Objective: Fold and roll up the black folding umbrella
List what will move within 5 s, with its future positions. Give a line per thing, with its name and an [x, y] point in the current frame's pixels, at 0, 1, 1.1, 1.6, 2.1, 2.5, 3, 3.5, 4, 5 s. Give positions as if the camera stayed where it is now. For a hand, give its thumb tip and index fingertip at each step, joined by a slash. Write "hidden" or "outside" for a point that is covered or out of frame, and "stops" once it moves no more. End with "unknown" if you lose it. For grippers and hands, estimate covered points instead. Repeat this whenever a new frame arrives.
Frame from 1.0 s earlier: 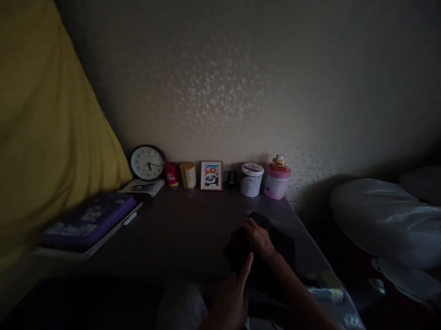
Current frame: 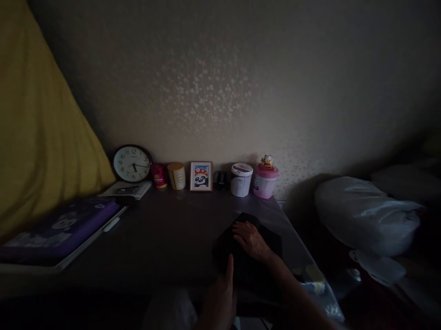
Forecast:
right hand: [235, 236]/[231, 231] [258, 223]/[253, 218] [270, 230]/[263, 224] [287, 267]/[276, 254] [268, 247]/[261, 242] [241, 228]/[234, 226] [227, 224]/[222, 223] [226, 229]/[222, 228] [227, 232]/[223, 230] [234, 228]/[232, 229]

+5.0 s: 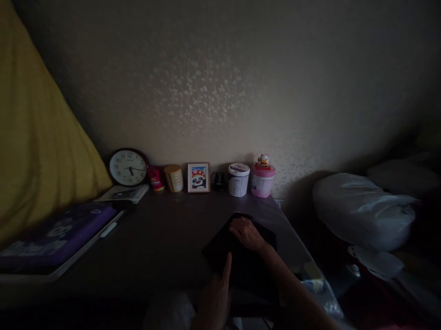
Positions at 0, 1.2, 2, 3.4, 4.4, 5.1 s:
right hand: [232, 228]/[230, 229] [235, 223]/[232, 222] [278, 237]/[272, 231] [235, 223]/[229, 221] [224, 230]/[220, 228] [236, 226]/[233, 222]

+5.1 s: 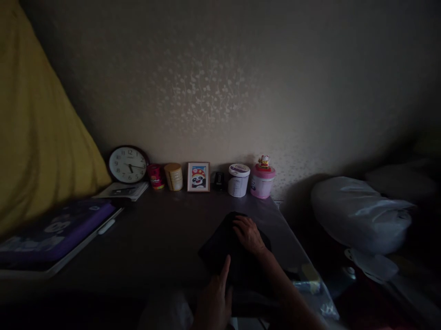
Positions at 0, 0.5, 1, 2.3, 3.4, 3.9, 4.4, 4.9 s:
left hand: [226, 288]/[227, 258] [228, 287]/[228, 257] [233, 281]/[229, 254] [232, 281]/[229, 255] [230, 285]/[220, 261] stops
right hand: [236, 227]/[232, 223] [237, 224]/[233, 221] [271, 236]/[267, 236] [266, 228]/[262, 229] [230, 221]/[232, 217] [230, 223]/[231, 219] [240, 223]/[237, 217] [230, 231]/[225, 230]

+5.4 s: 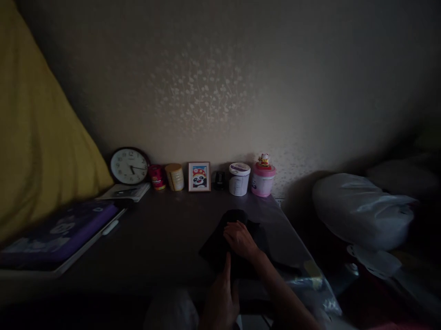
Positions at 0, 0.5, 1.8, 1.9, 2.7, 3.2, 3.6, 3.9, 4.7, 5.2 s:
right hand: [225, 234]/[222, 237] [254, 233]/[248, 228] [266, 235]/[256, 229] [263, 233]/[255, 227] [253, 261]/[248, 257] [267, 242]/[265, 242] [262, 239]/[262, 238] [260, 233]/[258, 235] [241, 219]/[240, 224] [231, 219]/[231, 217]

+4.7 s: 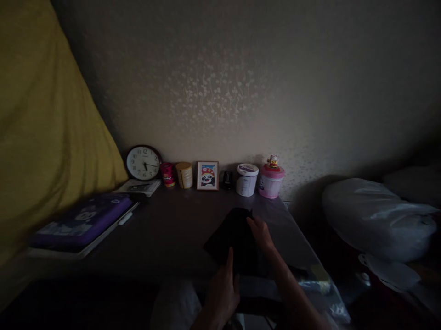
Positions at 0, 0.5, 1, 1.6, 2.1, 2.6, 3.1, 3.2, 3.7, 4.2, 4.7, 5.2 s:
right hand: [248, 218]/[247, 224] [239, 218]/[239, 217] [234, 221]/[236, 218] [229, 225]/[232, 223] [237, 228]/[232, 227] [246, 214]/[242, 208] [243, 219]/[240, 213] [238, 226]/[234, 223] [236, 233]/[231, 230] [262, 240]/[255, 236] [269, 237]/[266, 234] [267, 234]/[266, 234]

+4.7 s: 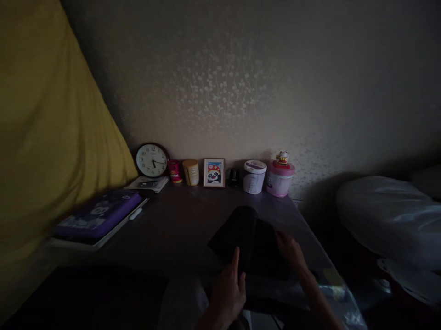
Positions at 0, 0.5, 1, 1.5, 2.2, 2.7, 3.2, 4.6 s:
right hand: [278, 237]/[275, 233] [276, 234]/[274, 233] [268, 231]/[262, 227] [261, 263]/[260, 267] [282, 242]/[279, 242] [275, 235]/[273, 237] unknown

